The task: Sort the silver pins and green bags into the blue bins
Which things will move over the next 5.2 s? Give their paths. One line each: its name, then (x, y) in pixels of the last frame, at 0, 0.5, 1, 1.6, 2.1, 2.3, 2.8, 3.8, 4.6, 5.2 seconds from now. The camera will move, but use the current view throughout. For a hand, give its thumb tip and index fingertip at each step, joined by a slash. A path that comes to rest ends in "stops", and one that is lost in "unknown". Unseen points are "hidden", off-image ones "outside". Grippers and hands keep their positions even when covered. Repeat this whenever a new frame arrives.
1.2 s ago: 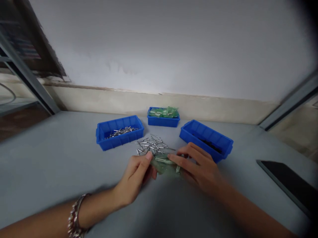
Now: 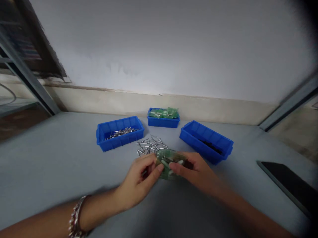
small green plastic bag of parts: (169, 163) (170, 156) (170, 169) (169, 160) (169, 162) (168, 164) (168, 163) (172, 162) (169, 173) (167, 165)
left hand: (165, 165)/(161, 175) (158, 159)/(154, 170) (161, 160)/(153, 174) (162, 157)/(156, 166) (166, 165)/(161, 173) (164, 166)/(160, 180) (168, 170)/(169, 174) (166, 167)/(160, 174) (162, 162)/(160, 176) (164, 160)/(158, 170)
right hand: (170, 165)/(167, 168) (174, 157)/(178, 165) (177, 165)/(169, 167) (183, 147)/(175, 154) (171, 163)/(173, 172) (171, 164)/(172, 173) (170, 164)/(169, 169) (172, 164)/(179, 176) (180, 165)/(168, 163) (166, 169)/(165, 171)

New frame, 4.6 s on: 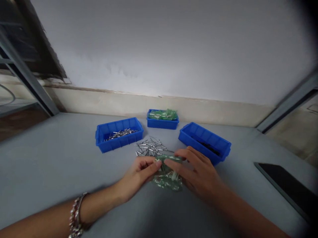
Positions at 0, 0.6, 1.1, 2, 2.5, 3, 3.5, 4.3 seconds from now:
small green plastic bag of parts: (168, 173) (166, 164) (171, 153) (167, 161) (167, 157) (169, 164) (166, 160) (166, 169)
left hand: (161, 162)/(159, 176) (163, 159)/(157, 170) (161, 162)/(153, 167) (161, 159)/(160, 167) (163, 159)/(159, 165) (165, 165)/(164, 172) (164, 161)/(159, 170) (162, 163)/(159, 175)
right hand: (178, 164)/(167, 162) (165, 168)/(164, 171) (174, 155)/(177, 164) (177, 158)/(171, 146) (168, 165)/(173, 171) (168, 168)/(168, 175) (166, 169)/(163, 168) (177, 162)/(163, 160)

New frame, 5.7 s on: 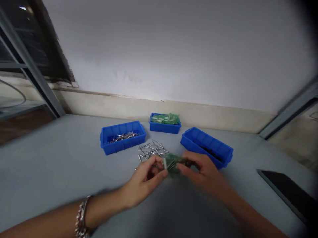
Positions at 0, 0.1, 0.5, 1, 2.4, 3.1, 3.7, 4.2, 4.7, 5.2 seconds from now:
small green plastic bag of parts: (174, 165) (183, 151) (173, 119) stops
left hand: (168, 171)/(165, 172) (168, 174)/(165, 174) (163, 189)/(167, 185) (162, 192)/(168, 187) (159, 156)/(158, 158) (159, 159)/(161, 160) (157, 158)/(159, 161) (157, 157)/(158, 163) stops
right hand: (178, 164)/(184, 173) (188, 151)/(190, 158) (174, 117)/(177, 123) (171, 115)/(174, 116) (173, 160)/(171, 162) (174, 159)/(172, 162) (174, 160)/(171, 162) (173, 163)/(170, 166) (172, 162)/(172, 167) (173, 162)/(171, 164)

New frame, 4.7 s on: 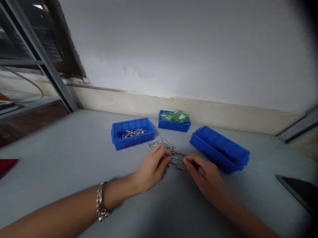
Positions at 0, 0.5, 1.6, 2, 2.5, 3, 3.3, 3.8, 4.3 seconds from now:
silver pin: (177, 159) (177, 159) (177, 166) (179, 169) (180, 166) (178, 159) (179, 162) (177, 161) (177, 160)
left hand: (169, 157)/(172, 160) (169, 157)/(171, 162) (175, 164)/(173, 172) (177, 171)/(177, 174) (176, 172)/(180, 172) (171, 160)/(171, 165) (172, 162)/(173, 166) (169, 158)/(171, 162) (169, 158)/(171, 164)
right hand: (185, 161)/(183, 167) (185, 162)/(182, 163) (180, 170)/(178, 167) (179, 174)/(177, 175) (183, 166)/(178, 163) (184, 162)/(181, 165) (187, 160)/(187, 171) (184, 164)/(181, 168) (184, 164)/(179, 163)

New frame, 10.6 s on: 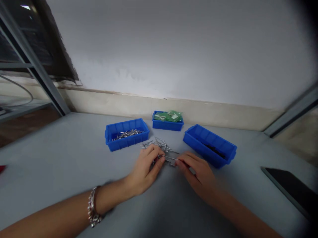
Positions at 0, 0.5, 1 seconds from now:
left hand: (164, 158)/(165, 161) (163, 159)/(165, 164) (164, 160)/(165, 167)

